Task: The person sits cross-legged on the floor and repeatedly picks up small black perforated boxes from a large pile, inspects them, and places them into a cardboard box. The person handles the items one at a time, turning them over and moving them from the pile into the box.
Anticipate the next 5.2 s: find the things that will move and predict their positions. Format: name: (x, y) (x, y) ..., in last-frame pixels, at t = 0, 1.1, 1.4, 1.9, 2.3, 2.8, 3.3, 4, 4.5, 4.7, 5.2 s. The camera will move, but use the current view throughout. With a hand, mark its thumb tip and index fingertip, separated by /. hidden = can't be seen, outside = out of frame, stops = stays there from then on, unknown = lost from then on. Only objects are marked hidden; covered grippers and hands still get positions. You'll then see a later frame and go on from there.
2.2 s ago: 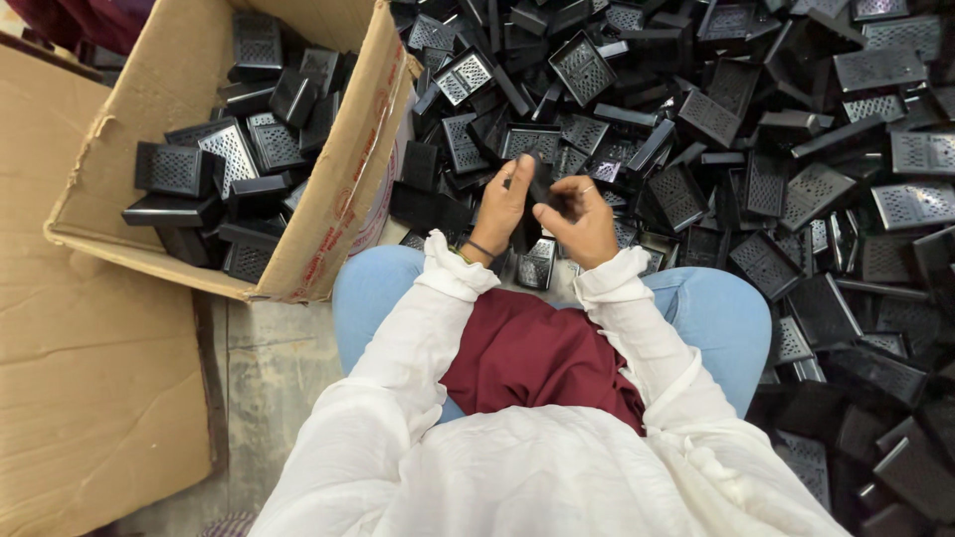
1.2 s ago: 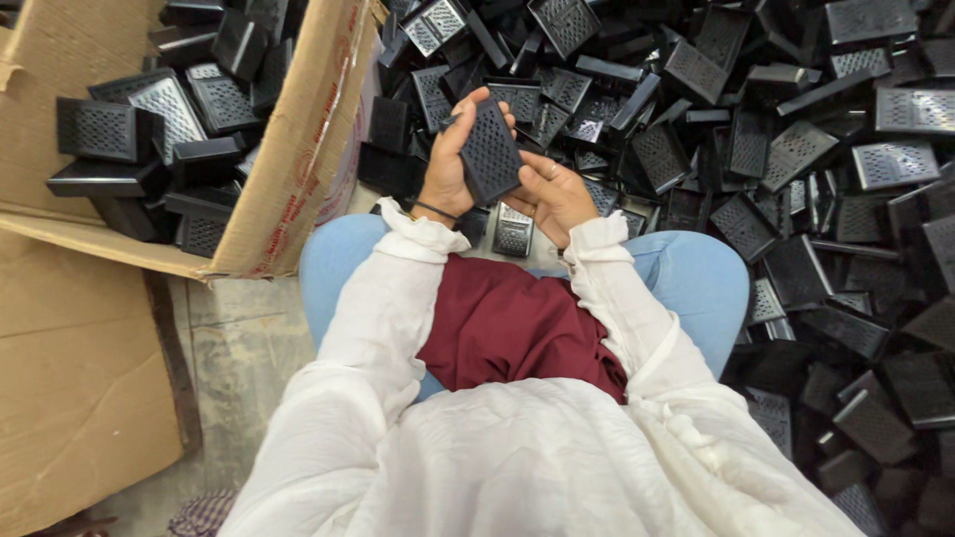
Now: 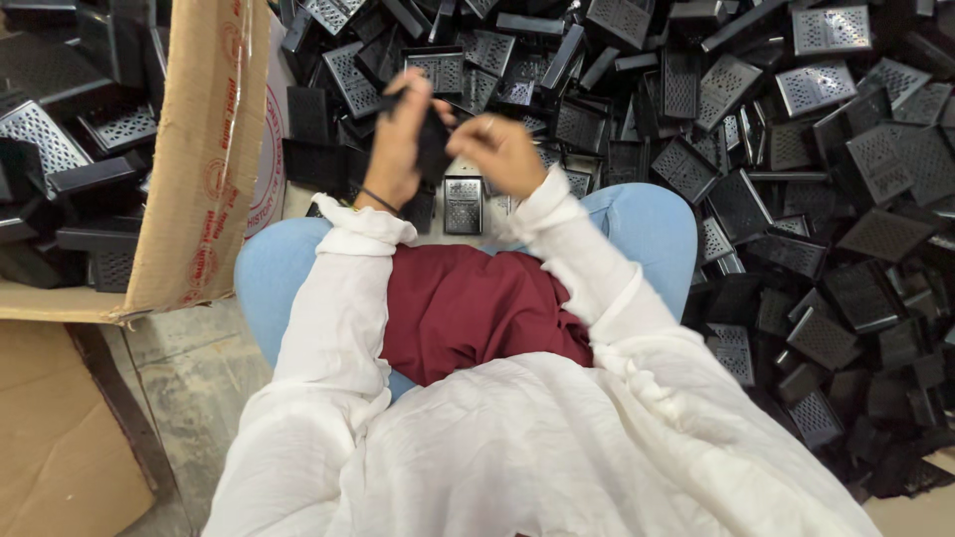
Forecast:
black perforated plastic box: (425, 137) (443, 111) (422, 126) (436, 113) (428, 124) (417, 129) (446, 84) (14, 138) (27, 141) stops
black perforated plastic box: hidden hidden hidden hidden hidden hidden hidden (501, 134) (418, 136) (408, 137) (410, 151)
left hand: (414, 91)/(423, 82) (437, 96)/(438, 116) (350, 74)/(414, 68) (417, 87)/(440, 91) (362, 82)/(424, 69) (418, 98)/(411, 64) (456, 118)/(453, 103) (345, 69)/(381, 83) (403, 87)/(414, 89) (386, 88)/(383, 78) (406, 97)/(399, 98)
right hand: (459, 140)/(458, 132) (445, 147)/(473, 100) (437, 164)/(444, 122) (443, 154)/(452, 111) (439, 166)/(445, 124) (442, 160)/(445, 118) (486, 124)/(488, 105) (479, 159)/(485, 148) (472, 147)/(473, 122) (513, 114)/(510, 90) (515, 156)/(517, 132)

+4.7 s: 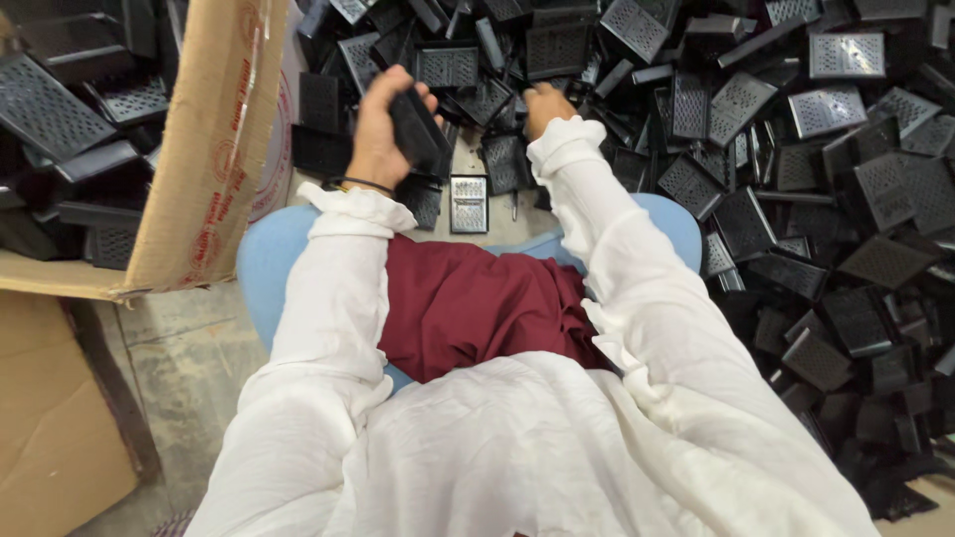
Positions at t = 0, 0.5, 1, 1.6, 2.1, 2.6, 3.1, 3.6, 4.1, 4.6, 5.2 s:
black perforated plastic box: (418, 131) (421, 142) (425, 156) (459, 118) (442, 114) (445, 103) (458, 117) (452, 123) (443, 118) (440, 131) (8, 99)
black plastic box lid: hidden (538, 89) (543, 105) (471, 104) hidden hidden hidden hidden hidden hidden hidden
left hand: (399, 80)/(397, 70) (419, 91)/(412, 91) (445, 103)/(445, 102) (441, 85)/(446, 100) (402, 72)/(443, 71) (452, 96)/(446, 75) (383, 73)/(434, 65) (419, 83)/(454, 77) (456, 102)/(447, 75) (441, 83)/(429, 59) (213, 62)/(279, 27)
right hand: (525, 116)/(523, 91) (523, 157)/(527, 134) (543, 103)/(543, 84) (452, 138)/(489, 81) (437, 153)/(451, 109) (444, 145)/(456, 103) (447, 151)/(464, 100) (446, 157)/(460, 110) (446, 155)/(457, 106) (473, 144)/(470, 117) (431, 174)/(444, 147)

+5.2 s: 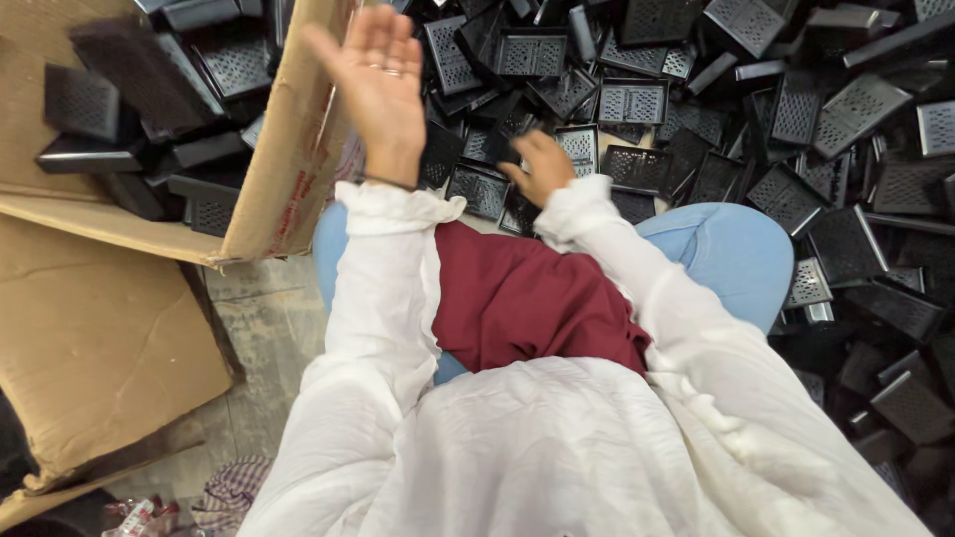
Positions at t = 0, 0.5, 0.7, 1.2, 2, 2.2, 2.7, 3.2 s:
black perforated plastic box: (137, 72) (232, 94) stops
black perforated plastic box: hidden hidden hidden (554, 123) (488, 114) (494, 120) (515, 163) (543, 118)
black plastic box lid: hidden hidden hidden hidden (630, 110) (625, 118) (594, 75) (565, 95)
left hand: (308, 41)/(369, 8) (503, 69)/(499, 83) (510, 79)/(497, 84) (524, 86)/(505, 87) (485, 49)/(478, 43) (498, 55)/(488, 48) (551, 87)/(554, 118) (546, 76)/(551, 92)
right hand: (500, 162)/(516, 136) (528, 132)/(539, 132) (558, 137)/(574, 98) (579, 118)/(594, 69) (597, 117)/(635, 94) (592, 139)/(614, 121) (630, 67)/(627, 69) (547, 129)/(574, 91)

